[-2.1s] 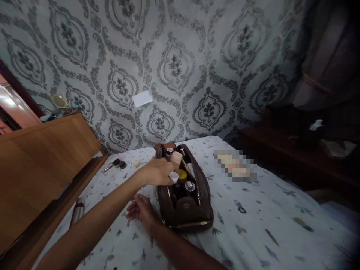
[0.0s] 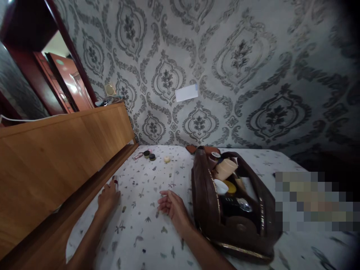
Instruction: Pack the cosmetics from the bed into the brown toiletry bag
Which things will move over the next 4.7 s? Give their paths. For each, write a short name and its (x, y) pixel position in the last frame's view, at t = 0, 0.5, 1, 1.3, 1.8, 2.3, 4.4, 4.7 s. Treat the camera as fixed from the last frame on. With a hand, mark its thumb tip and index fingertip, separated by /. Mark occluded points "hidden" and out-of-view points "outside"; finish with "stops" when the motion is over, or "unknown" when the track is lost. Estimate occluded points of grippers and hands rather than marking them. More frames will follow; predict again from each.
silver bottle with red band: (113, 187) (124, 179) (143, 178) (150, 178) (150, 180) (150, 181) (151, 190) (151, 190)
left hand: (117, 191)/(115, 183) (126, 182)/(126, 173) (146, 175)/(146, 172) (152, 171)/(153, 171) (150, 173)/(156, 171) (150, 172)/(155, 172) (139, 157)/(137, 159) (141, 158)/(140, 162)
right hand: (167, 189)/(161, 193) (167, 189)/(161, 194) (162, 193)/(160, 195) (157, 193)/(156, 196) (154, 188)/(154, 194) (151, 193)/(154, 197) (158, 189)/(157, 190) (158, 190)/(157, 191)

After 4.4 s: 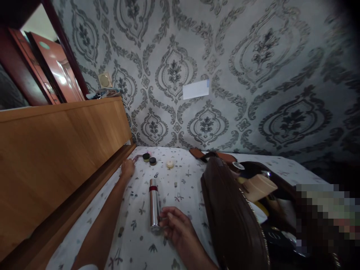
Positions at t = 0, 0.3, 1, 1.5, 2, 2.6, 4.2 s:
pink lip gloss tube: (135, 159) (137, 161) (157, 184) (165, 201) (165, 203) (168, 200) (321, 227)
left hand: (136, 161)/(134, 163) (140, 163)/(138, 167) (157, 192)/(158, 187) (169, 212)/(167, 204) (165, 203)/(166, 193) (163, 195)/(160, 185) (312, 218)/(310, 215)

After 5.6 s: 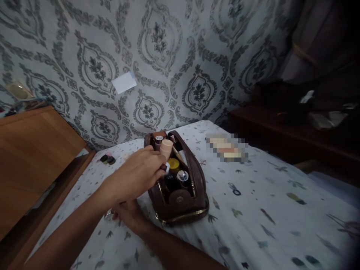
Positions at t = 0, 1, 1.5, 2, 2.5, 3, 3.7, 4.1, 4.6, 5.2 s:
left hand: (164, 170)/(163, 171) (157, 154)/(158, 154) (157, 158)/(159, 159) (154, 159)/(162, 163) (156, 162)/(165, 170) (157, 161)/(166, 170) (121, 166)/(127, 164) (101, 173)/(105, 167) unknown
right hand: (110, 204)/(112, 204) (110, 204)/(113, 202) (109, 203)/(113, 201) (108, 203)/(112, 202) (109, 204)/(112, 202) (108, 204)/(112, 202) (107, 200)/(112, 202) (106, 201)/(111, 202) (106, 199)/(111, 201) (108, 196)/(113, 199)

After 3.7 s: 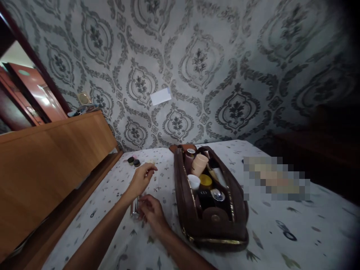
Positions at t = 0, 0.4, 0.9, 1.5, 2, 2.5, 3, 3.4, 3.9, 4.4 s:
small jar with black lid: (137, 163) (137, 163) (137, 163) (137, 164) (149, 185) (149, 186) (147, 184) (151, 192) (152, 193) (153, 184)
left hand: (152, 170)/(157, 170) (128, 172)/(131, 168) unknown
right hand: (138, 199)/(140, 202) (137, 199)/(139, 202) (137, 198)/(139, 202) (140, 195)/(141, 199) (156, 183)/(148, 193) (156, 183)/(148, 195) (155, 183)/(149, 193) (160, 182)/(152, 193) (160, 182)/(152, 193) (163, 182)/(150, 192)

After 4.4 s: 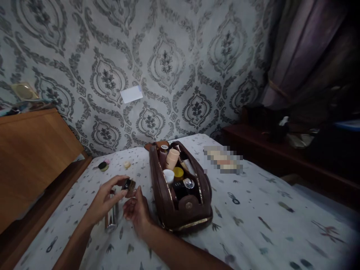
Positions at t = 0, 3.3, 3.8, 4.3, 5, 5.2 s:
small jar with black lid: (129, 187) hidden hidden hidden (177, 168) (177, 168)
left hand: (126, 188)/(129, 177) (177, 173)/(184, 168) (176, 175)/(182, 169) (176, 162)/(181, 164) (145, 161)/(147, 158) (148, 162)/(156, 155)

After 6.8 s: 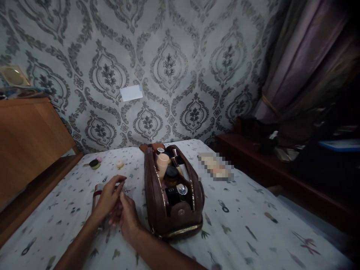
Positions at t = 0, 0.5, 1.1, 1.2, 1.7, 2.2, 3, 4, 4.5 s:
silver bottle with red band: (97, 198) (97, 198) (94, 211) (95, 210) (107, 204) stops
left hand: (123, 182)/(127, 180) (118, 182)/(122, 180) (101, 184)/(97, 188) (102, 183)/(100, 186) (97, 185)/(99, 187) (97, 187)/(99, 189) (97, 187)/(100, 189) (96, 173)/(99, 172) (96, 170)/(93, 161)
right hand: (123, 189)/(112, 200) (117, 191)/(111, 202) (116, 191)/(110, 203) (117, 192)/(110, 203) (117, 192)/(109, 203) (112, 205)/(107, 217) (118, 185)/(114, 194) (116, 184)/(114, 193) (115, 184)/(112, 194)

